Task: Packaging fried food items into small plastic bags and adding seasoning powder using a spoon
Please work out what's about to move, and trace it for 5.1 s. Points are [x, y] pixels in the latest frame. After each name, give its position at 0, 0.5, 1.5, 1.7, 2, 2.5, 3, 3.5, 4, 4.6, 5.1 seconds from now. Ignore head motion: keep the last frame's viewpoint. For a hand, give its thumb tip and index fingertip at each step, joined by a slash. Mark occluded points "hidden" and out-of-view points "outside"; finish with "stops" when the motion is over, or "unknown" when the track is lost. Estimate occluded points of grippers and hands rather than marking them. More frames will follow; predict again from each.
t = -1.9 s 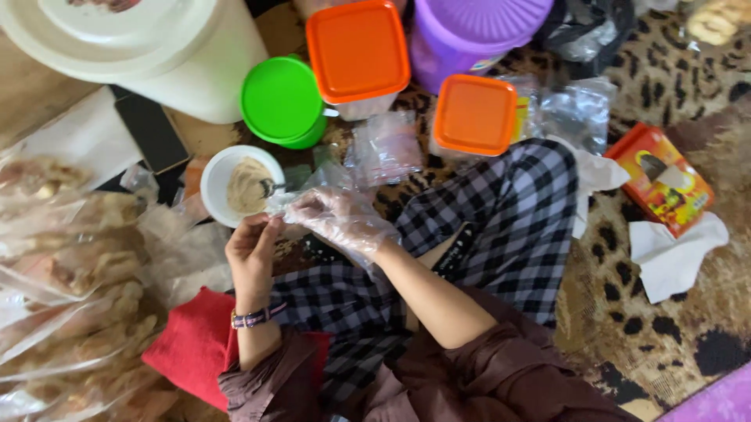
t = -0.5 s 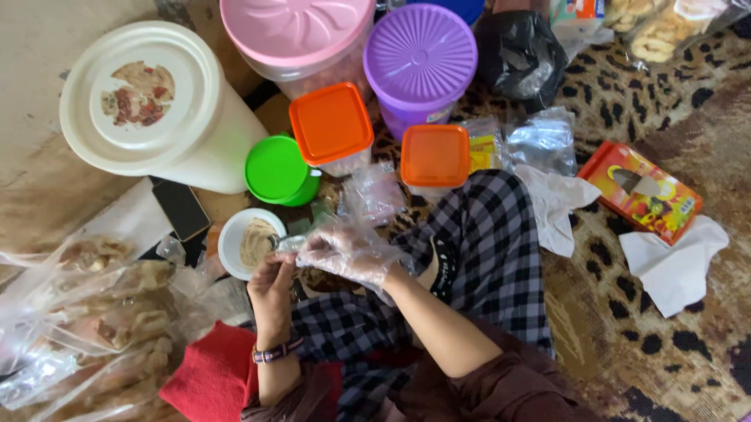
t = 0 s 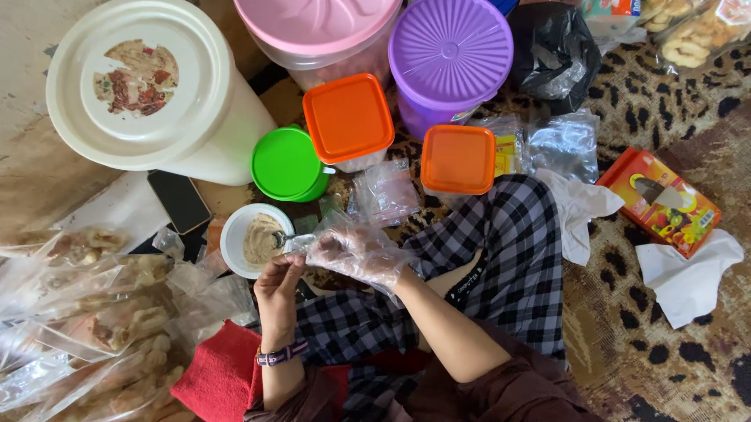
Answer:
small clear zip bag of seasoning powder: [299, 245] [304, 238] [242, 258] [267, 253] [312, 248] [330, 238] [347, 235] [346, 236] [353, 242] stops
left hand: [302, 258]/[300, 261] [311, 251]/[308, 254] [224, 262]/[234, 260] [244, 255]/[253, 257] [293, 244]/[298, 242] [332, 252]/[325, 248] [350, 256]/[343, 251] [351, 254]/[343, 255] [353, 253]/[346, 252] [349, 249]/[349, 250] [348, 249]/[347, 248]
right hand: [314, 250]/[316, 248] [314, 245]/[317, 241] [312, 249]/[306, 236] [322, 239]/[316, 221] [320, 239]/[322, 226] [349, 232]/[351, 227] [351, 249]/[351, 241] [355, 253]/[352, 245] [355, 253]/[355, 247] [356, 240]/[360, 233] [359, 246]/[358, 238]

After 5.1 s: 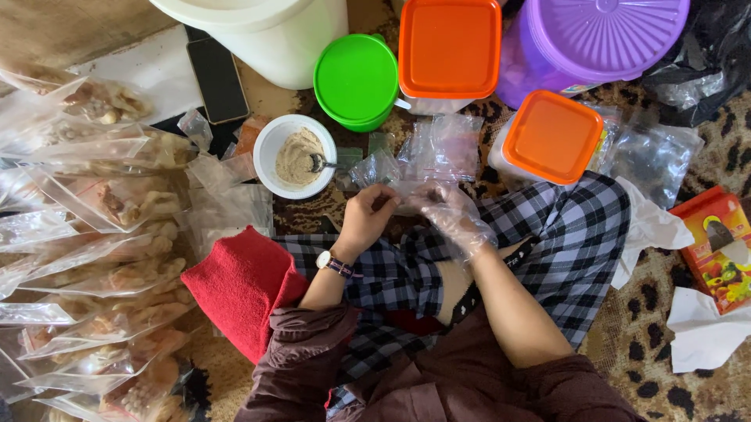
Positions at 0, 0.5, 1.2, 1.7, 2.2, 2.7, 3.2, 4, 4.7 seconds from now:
small clear zip bag of seasoning powder: [405, 199] [403, 204] [404, 204] [402, 203] [392, 206] [404, 205] [404, 206] [400, 206] [402, 184]
left hand: [397, 199]/[396, 197] [400, 210]/[400, 210] [400, 214]/[397, 213] [399, 209]/[393, 211] [381, 201]/[382, 200] [394, 199]/[394, 198] [395, 199]/[395, 201] [388, 192]/[390, 196] [396, 203]/[388, 191]
right hand: [410, 199]/[411, 190] [406, 212]/[404, 203] [405, 213]/[405, 206] [406, 212]/[407, 205] [421, 202]/[418, 194] [407, 194]/[409, 190] [404, 198]/[402, 196] [403, 201]/[401, 194] [411, 193]/[410, 189]

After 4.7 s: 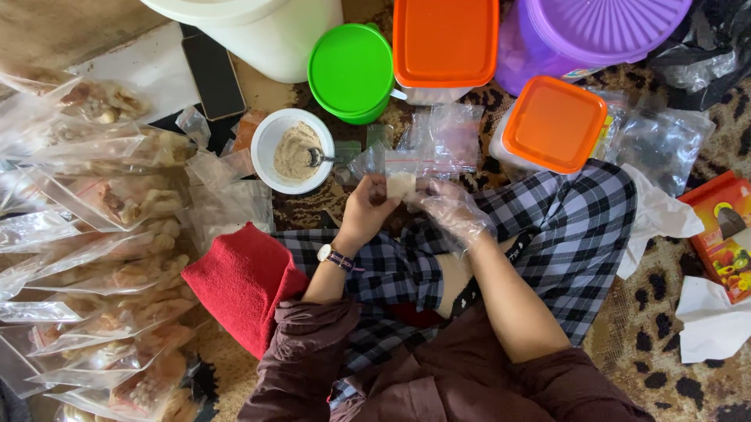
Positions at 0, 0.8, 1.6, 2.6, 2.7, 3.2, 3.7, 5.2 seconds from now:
small clear zip bag of seasoning powder: [401, 177] [422, 154] [354, 195] stops
red cloth: [242, 281] [242, 281] [280, 305] [273, 297] [273, 300] [285, 310] [290, 313] [299, 303]
left hand: [395, 197]/[386, 184] [343, 173]/[340, 158] [271, 300]/[208, 287] [262, 341]/[227, 332] [275, 350]/[243, 337] [260, 346]/[190, 337] [186, 271]/[114, 269] [240, 278]/[144, 267]
right hand: [409, 187]/[408, 182] [421, 175]/[431, 168] [349, 221]/[354, 196] [306, 310]/[291, 274] [313, 308]/[296, 280] [320, 293]/[302, 256] [305, 330]/[290, 272] [327, 350]/[314, 295]

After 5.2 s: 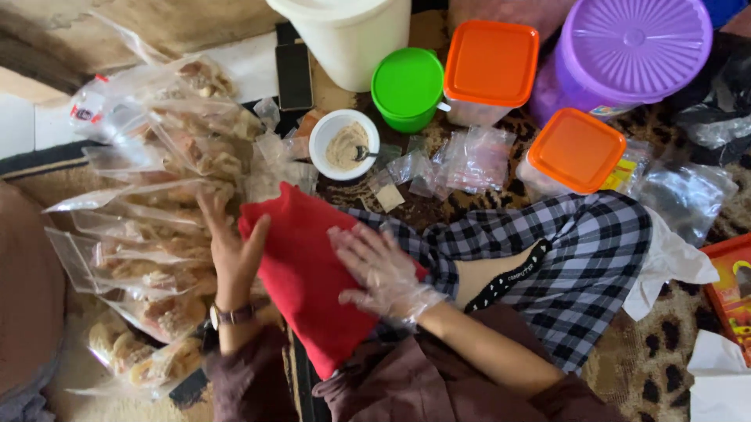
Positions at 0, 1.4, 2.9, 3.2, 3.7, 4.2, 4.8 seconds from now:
red cloth: [315, 272] [333, 200] [333, 200] [333, 200] [333, 200] [333, 200] [329, 244]
left hand: [276, 224]/[206, 194] [423, 213]/[420, 173] [428, 199]/[428, 194] [422, 194]/[420, 183] [399, 186]/[402, 163] [312, 217]/[281, 180] [313, 252]/[263, 221]
right hand: [334, 301]/[334, 248] [478, 164]/[471, 157] [463, 191]/[448, 183] [467, 183]/[458, 175] [438, 189]/[439, 181] [448, 188]/[448, 183] [446, 180]/[447, 177]

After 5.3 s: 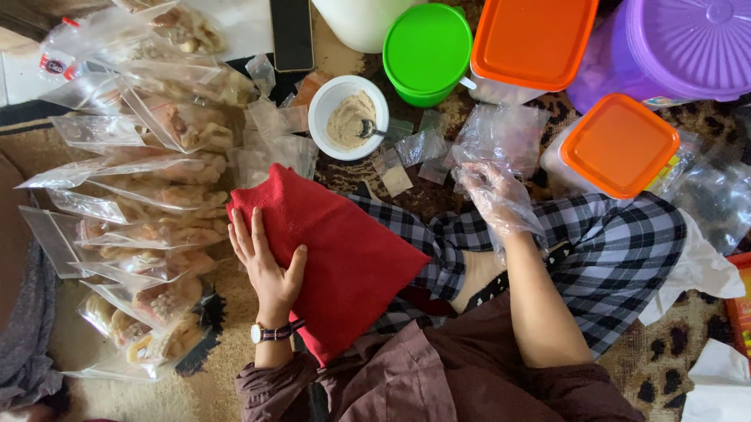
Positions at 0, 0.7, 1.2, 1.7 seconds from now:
red cloth: [325, 260] [315, 277] [314, 273] [323, 263]
left hand: [307, 246]/[257, 207] [284, 251]/[247, 229] [294, 281]/[247, 260] [290, 282]/[249, 254]

